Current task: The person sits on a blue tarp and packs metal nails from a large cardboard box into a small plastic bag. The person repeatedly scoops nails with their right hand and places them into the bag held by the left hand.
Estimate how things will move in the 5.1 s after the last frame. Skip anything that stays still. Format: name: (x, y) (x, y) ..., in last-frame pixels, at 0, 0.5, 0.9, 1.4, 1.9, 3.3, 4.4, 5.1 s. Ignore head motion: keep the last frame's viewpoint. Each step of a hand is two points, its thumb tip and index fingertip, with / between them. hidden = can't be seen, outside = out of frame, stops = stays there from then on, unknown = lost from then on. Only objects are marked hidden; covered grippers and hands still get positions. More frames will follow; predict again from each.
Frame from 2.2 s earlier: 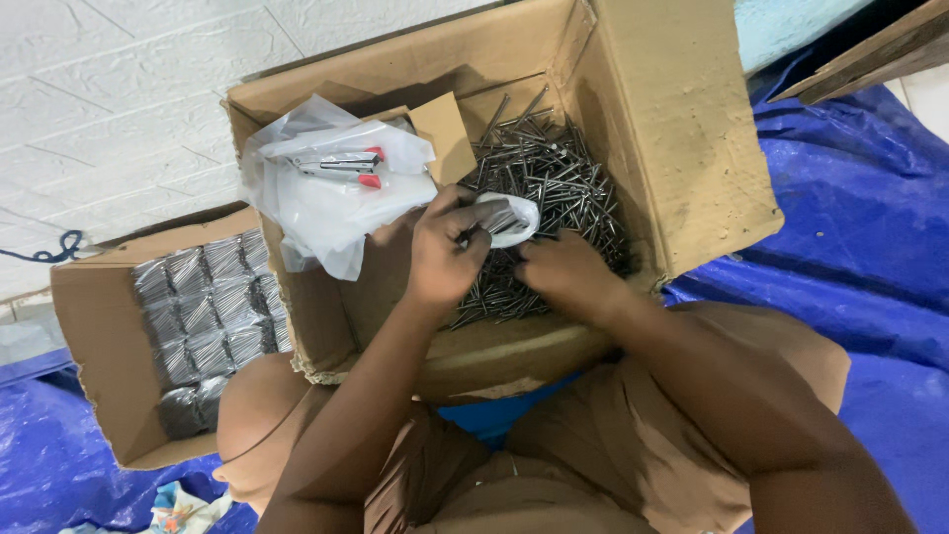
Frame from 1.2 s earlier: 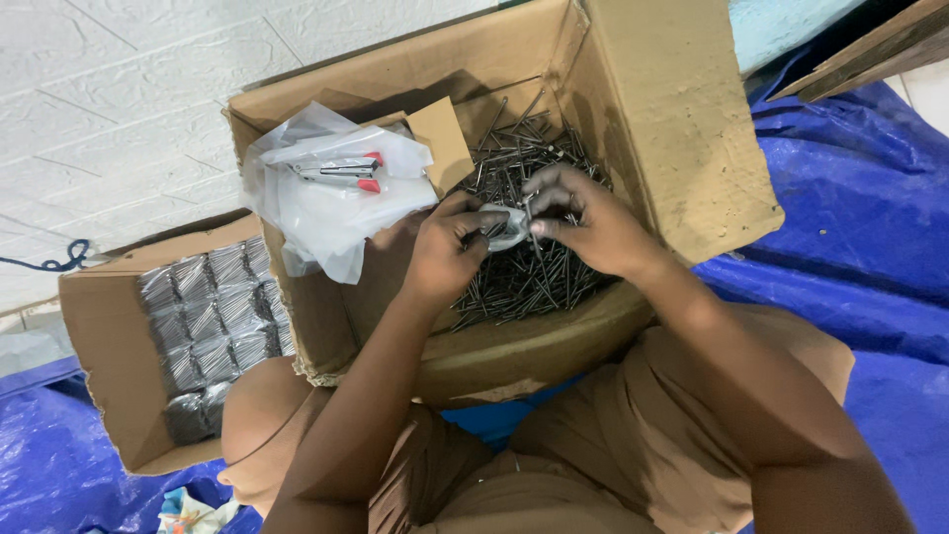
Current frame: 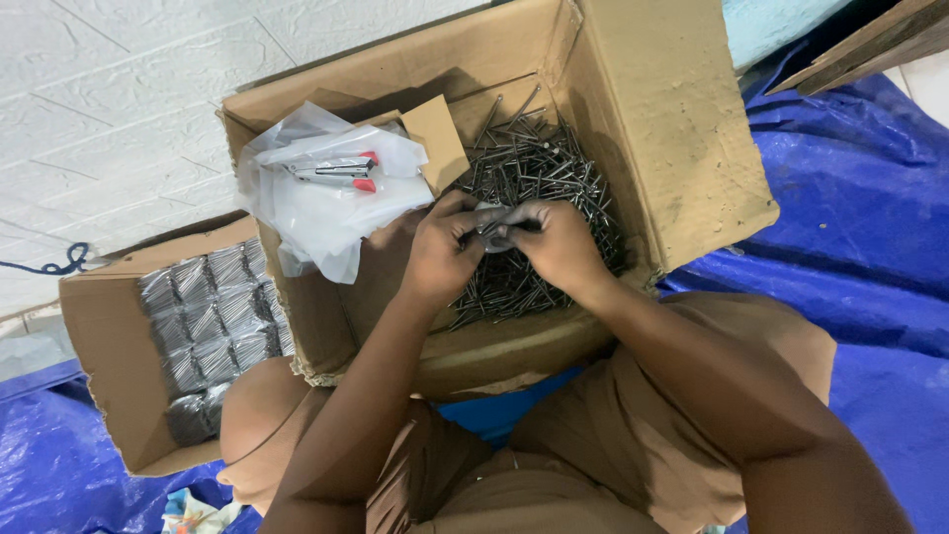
small clear plastic bag: (494, 228) (475, 236) (447, 271) (458, 266) (467, 273) (446, 261) (449, 260) (460, 260)
left hand: (476, 233)/(503, 205) (457, 252)/(479, 239) (419, 283)/(438, 273) (433, 277)/(450, 258) (442, 282)/(467, 264) (436, 269)/(454, 244) (440, 275)/(448, 262) (438, 271)/(454, 253)
right hand: (496, 230)/(496, 224) (493, 234)/(483, 226) (468, 272)/(456, 258) (527, 277)/(509, 251) (528, 272)/(511, 265) (468, 267)/(466, 249) (479, 254)/(478, 255) (511, 279)/(506, 280)

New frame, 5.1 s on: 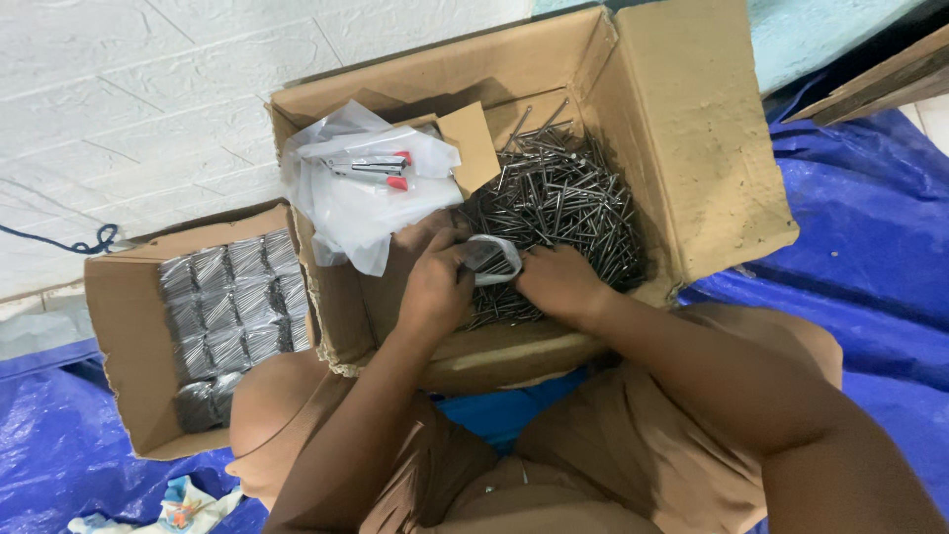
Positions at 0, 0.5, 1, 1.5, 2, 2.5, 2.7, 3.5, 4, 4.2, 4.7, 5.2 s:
right hand: (535, 283)/(530, 284) (526, 234)/(518, 219) (494, 257)/(490, 246) (497, 264)/(492, 259) (515, 239)/(512, 229) (554, 277)/(548, 273) (547, 273)/(535, 260) (494, 264)/(494, 273) (497, 261)/(487, 267) (534, 250)/(532, 244) (559, 252)/(556, 241) (512, 245)/(503, 230)

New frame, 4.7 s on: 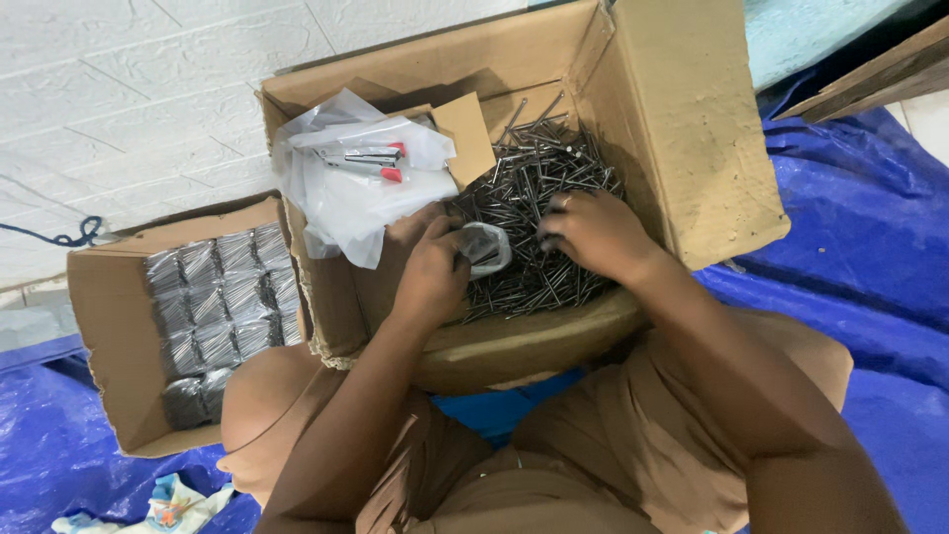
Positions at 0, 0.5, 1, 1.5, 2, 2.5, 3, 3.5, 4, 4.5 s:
small clear plastic bag: (483, 249) (484, 247) (475, 249) (487, 246) (488, 247) (486, 249) (465, 255) (461, 254) (467, 256) (472, 257)
right hand: (553, 244)/(549, 233) (506, 236)/(497, 221) (494, 257)/(496, 251) (538, 236)/(537, 221) (543, 251)/(534, 226) (503, 233)/(507, 211) (485, 247)/(446, 210) (483, 246)/(430, 210) (470, 265)/(439, 217) (502, 254)/(449, 214)

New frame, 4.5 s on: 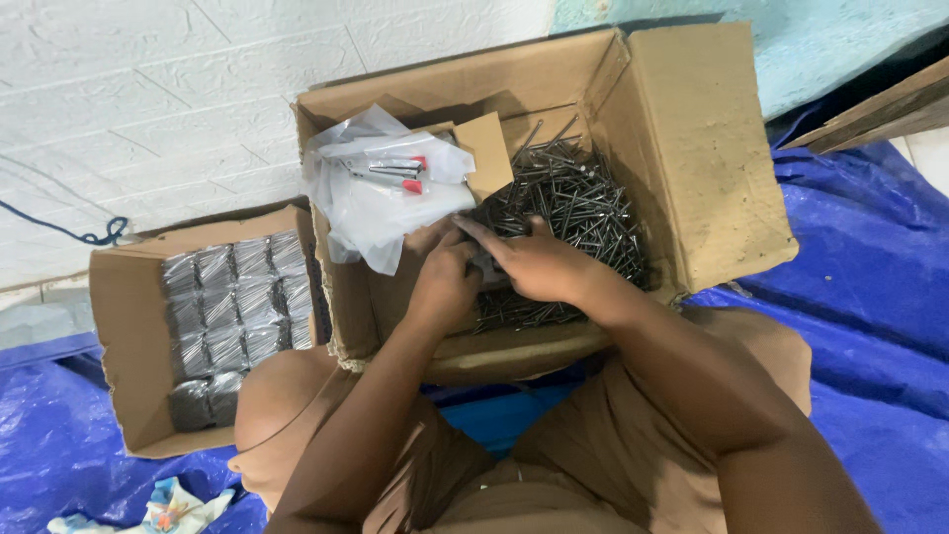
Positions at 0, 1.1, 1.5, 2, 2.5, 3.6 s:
right hand: (518, 265)/(468, 225) (528, 228)/(539, 200) (500, 269)/(487, 266) (505, 275)/(494, 280) (501, 265)/(482, 269) (563, 267)/(555, 259)

